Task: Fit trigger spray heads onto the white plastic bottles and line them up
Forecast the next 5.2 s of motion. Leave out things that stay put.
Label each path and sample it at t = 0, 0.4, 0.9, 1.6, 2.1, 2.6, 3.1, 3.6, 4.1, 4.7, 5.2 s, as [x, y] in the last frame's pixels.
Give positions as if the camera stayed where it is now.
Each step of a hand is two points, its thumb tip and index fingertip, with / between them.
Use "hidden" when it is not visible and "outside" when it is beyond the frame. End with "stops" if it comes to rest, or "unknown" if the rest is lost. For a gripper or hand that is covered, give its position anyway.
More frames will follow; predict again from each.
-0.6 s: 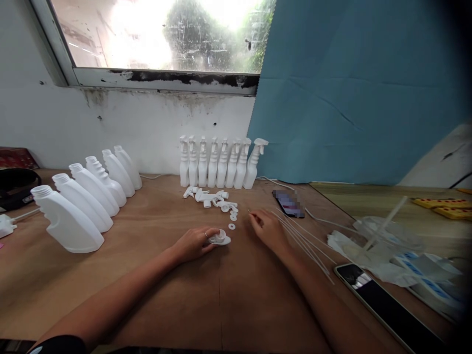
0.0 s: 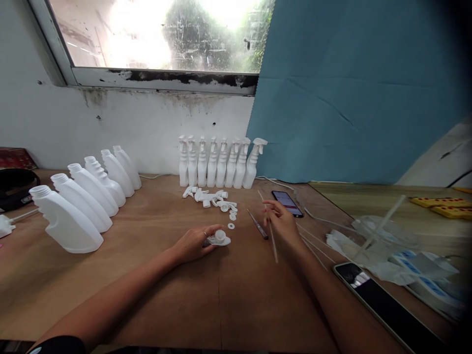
white trigger spray head: [220, 239] [220, 240] [222, 240] [222, 241] [222, 241] [220, 241] [223, 244] [274, 201] [291, 201] [283, 201] [249, 217]
thin translucent dip tube: [270, 226] [255, 207] [274, 229] [257, 231] [236, 204] [223, 217] [217, 202] [239, 207] [254, 202] [247, 208] hidden
white plastic bottle: [71, 224] [71, 224] [71, 224] [71, 224] [71, 224] [71, 224] [71, 224] [78, 215] [195, 204] [190, 211] [206, 224]
left hand: [215, 245]/[222, 229] [217, 246]/[223, 230] [218, 248]/[226, 231] [218, 249]/[228, 230] [217, 248]/[226, 231] [218, 247]/[225, 230] [160, 227]/[149, 214] [107, 234]/[51, 216] [179, 216]/[189, 197] [176, 223]/[187, 203] [189, 234]/[203, 216]
right hand: [267, 210]/[263, 203] [245, 219]/[242, 225] [237, 226]/[231, 229] [230, 232]/[226, 238] [224, 230]/[226, 236] [226, 232]/[223, 233] [231, 244]/[221, 232] [270, 203]/[266, 202] [294, 201]/[290, 204] [283, 202]/[278, 205] [241, 224]/[241, 213]

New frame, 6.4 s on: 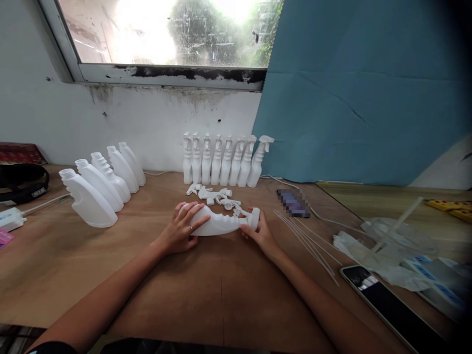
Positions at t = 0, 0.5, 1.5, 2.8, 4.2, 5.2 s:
white trigger spray head: [252, 219] [253, 219] [260, 224] [165, 141] [172, 136] [172, 136]
white plastic bottle: [210, 223] [210, 224] [214, 227] [170, 170] [178, 168] [178, 168]
white trigger spray head: [193, 188] [193, 188] [193, 188] [193, 188] [192, 192] [221, 236]
left hand: [194, 233]/[210, 216] [196, 233]/[210, 216] [198, 236]/[213, 220] [175, 180]/[164, 174] [194, 199]/[193, 198] [221, 243]/[224, 232]
right hand: [242, 227]/[248, 210] [241, 226]/[247, 213] [249, 225]/[247, 214] [234, 233]/[229, 226] [236, 228]/[231, 226] [226, 243]/[223, 233]

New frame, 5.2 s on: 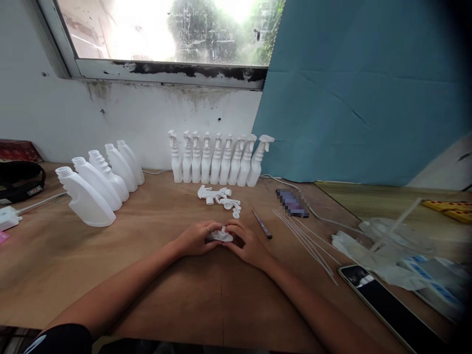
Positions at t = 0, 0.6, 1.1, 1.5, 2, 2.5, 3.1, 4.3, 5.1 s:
white trigger spray head: [221, 236] [222, 235] [221, 236] [223, 235] [222, 235] [225, 238] [225, 238] [256, 218] [291, 207]
thin translucent dip tube: hidden hidden hidden [298, 196] [255, 204] [257, 198] [244, 201] [238, 196] [248, 204]
white plastic bottle: [88, 201] [88, 201] [88, 201] [88, 201] [88, 201] [88, 201] [88, 201] hidden [173, 210]
right hand: [226, 243]/[222, 232] [243, 223]/[239, 211] [296, 222]/[299, 225] [299, 199]/[291, 191] [246, 221]/[242, 226] [230, 228]/[230, 234] [227, 231]/[232, 239] [251, 223]/[252, 210] [292, 209]/[289, 205]

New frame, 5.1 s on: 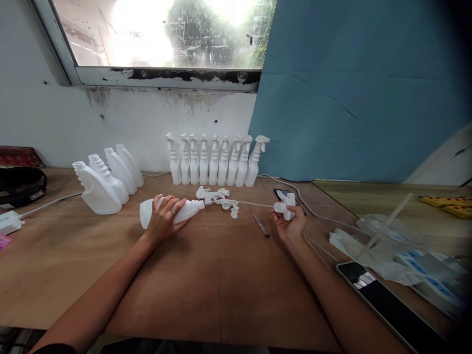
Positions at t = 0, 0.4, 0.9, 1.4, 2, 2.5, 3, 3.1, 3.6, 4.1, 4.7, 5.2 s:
white trigger spray head: [285, 206] [283, 205] [235, 221] [235, 223] [235, 224] [238, 224] [241, 230] [239, 227] [244, 234] [247, 218] [144, 147] [158, 139]
white plastic bottle: [171, 211] [171, 213] [188, 224] [189, 225] [189, 225] [191, 226] [193, 228] [192, 227] [196, 231] [203, 219] [155, 178] [164, 170]
left hand: [186, 217]/[186, 201] [187, 217]/[188, 201] [208, 235]/[211, 217] [210, 236]/[213, 219] [210, 237]/[213, 219] [212, 237]/[215, 220] [214, 242]/[217, 223] [214, 241]/[217, 222] [218, 246]/[221, 225] [190, 220]/[192, 200] [158, 186]/[145, 183] [167, 177]/[160, 176]
right hand: [288, 207]/[284, 203] [283, 207]/[279, 204] [231, 228]/[230, 218] [227, 228]/[231, 219] [227, 229]/[232, 218] [230, 228]/[234, 215] [233, 228]/[233, 223] [235, 224]/[233, 220] [235, 224]/[231, 219] [250, 213]/[240, 204] [227, 229]/[226, 218] [227, 229]/[228, 216]

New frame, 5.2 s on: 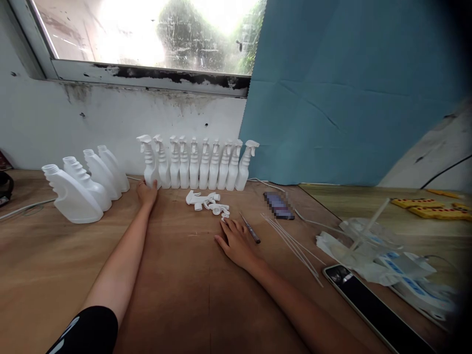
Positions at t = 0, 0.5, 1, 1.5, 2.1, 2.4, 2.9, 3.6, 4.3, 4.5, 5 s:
white trigger spray head: [201, 203] [201, 203] [198, 204] [215, 240] [214, 239] [214, 240] [211, 242] [216, 242] stops
small white ring gasket: [224, 221] [224, 222] [226, 232] [221, 230] hidden hidden hidden hidden hidden hidden hidden
thin translucent dip tube: hidden hidden hidden hidden hidden hidden hidden hidden [269, 205] [272, 201] [246, 211]
left hand: [155, 181]/[148, 180] [158, 186]/[155, 182] [195, 210]/[200, 206] [209, 232]/[210, 237] [215, 244]/[218, 235] [215, 246]/[217, 231] [214, 250]/[217, 238] [208, 248]/[216, 237] stops
right hand: [218, 236]/[219, 222] [224, 230]/[222, 216] [227, 229]/[226, 228] [226, 233]/[222, 232] [224, 238]/[219, 237] [220, 244]/[215, 239] [218, 244]/[212, 242] [275, 225]/[275, 225] [268, 215]/[269, 217] [275, 207]/[271, 202] [241, 223]/[240, 228]

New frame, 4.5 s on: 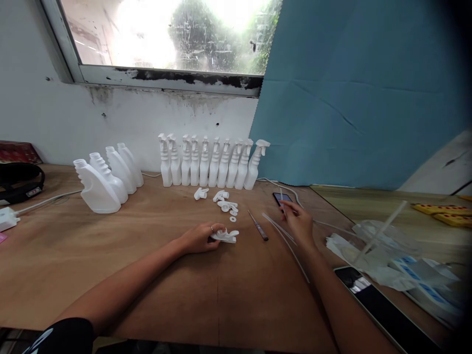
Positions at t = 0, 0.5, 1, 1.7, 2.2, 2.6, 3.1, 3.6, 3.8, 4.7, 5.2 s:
white trigger spray head: [226, 236] [227, 236] [226, 236] [220, 236] [226, 228] [242, 218] [262, 206] [284, 206] [280, 206] [247, 218] [248, 219]
thin translucent dip tube: [282, 200] [256, 209] [257, 202] [230, 208] [210, 204] [214, 204] [219, 204] [248, 208] [242, 210] hidden hidden
white plastic bottle: [99, 191] [99, 191] [99, 191] [99, 191] [99, 191] [97, 185] [129, 184] [179, 203] [183, 206] [207, 222] [207, 222]
left hand: [218, 242]/[226, 231] [218, 242]/[226, 232] [220, 243]/[229, 227] [220, 243]/[227, 234] [223, 239]/[221, 221] [133, 189]/[106, 181] [142, 197]/[116, 181] [174, 215]/[176, 194] [176, 218]/[178, 196] [197, 233]/[205, 210] [198, 233]/[205, 210]
right hand: [284, 206]/[281, 201] [250, 220]/[249, 224] [234, 222]/[234, 227] [224, 227]/[228, 234] [226, 233]/[229, 231] unknown

